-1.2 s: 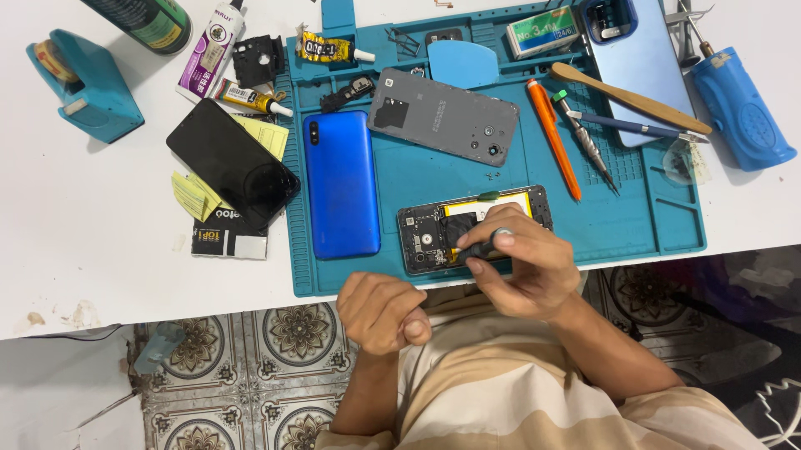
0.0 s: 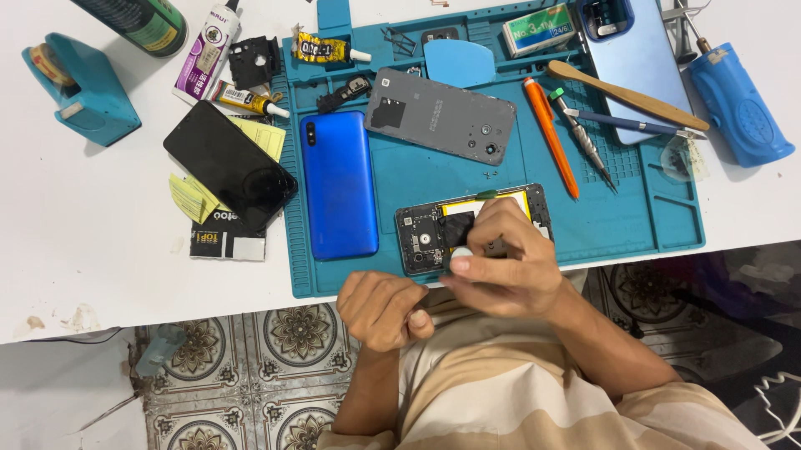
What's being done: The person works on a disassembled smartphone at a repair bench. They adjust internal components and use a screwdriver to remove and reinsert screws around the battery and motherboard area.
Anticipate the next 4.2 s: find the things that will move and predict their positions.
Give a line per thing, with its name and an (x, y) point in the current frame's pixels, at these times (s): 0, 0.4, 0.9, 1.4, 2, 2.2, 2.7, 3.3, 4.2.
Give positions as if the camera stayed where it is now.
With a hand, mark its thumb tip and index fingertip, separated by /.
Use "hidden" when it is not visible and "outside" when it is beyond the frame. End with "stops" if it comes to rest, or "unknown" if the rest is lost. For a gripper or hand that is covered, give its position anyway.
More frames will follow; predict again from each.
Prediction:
dark gray precision screwdriver: (459, 256) (456, 264) (457, 263) (457, 261) (557, 184) (547, 175) (541, 174) (537, 172) (539, 186)
left hand: (423, 298)/(419, 285) (425, 298)/(420, 285) (425, 297)/(420, 286) (424, 296)/(419, 288) (423, 294)/(419, 290) (421, 289)/(418, 289) (418, 285)/(417, 291) (416, 283)/(417, 290) (482, 208)/(463, 171)
right hand: (446, 276)/(455, 263) (453, 273)/(449, 271) (450, 278)/(452, 271) (439, 281)/(450, 268) (549, 192)/(606, 182) (541, 180)/(584, 172) (534, 180)/(570, 168) (534, 179)/(569, 169) (531, 194)/(592, 186)

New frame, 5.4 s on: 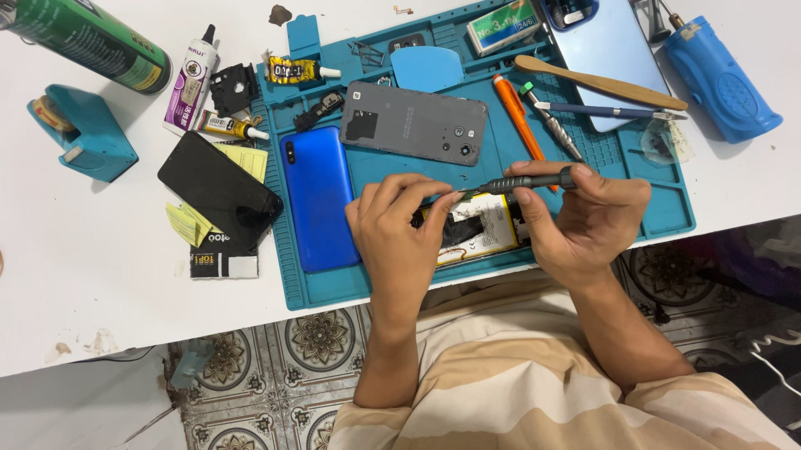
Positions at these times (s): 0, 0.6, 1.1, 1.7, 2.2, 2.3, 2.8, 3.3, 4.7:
dark gray precision screwdriver: (519, 183) (516, 183) (511, 184) (514, 185) (506, 188) (504, 189) (532, 183) (480, 223) (424, 273)
left hand: (458, 196)/(448, 192) (463, 200)/(451, 195) (463, 201)/(452, 194) (462, 204)/(452, 201) (459, 205)/(450, 203) (458, 207)/(451, 202) (488, 222)/(464, 193) (448, 70)/(427, 36) (459, 66)/(440, 62)
right hand: (522, 191)/(579, 176) (519, 191)/(577, 175) (515, 192)/(570, 174) (518, 192)/(574, 173) (515, 197)/(566, 175) (514, 197)/(566, 175) (517, 199)/(585, 160) (475, 242)/(512, 204) (426, 293)/(422, 280)

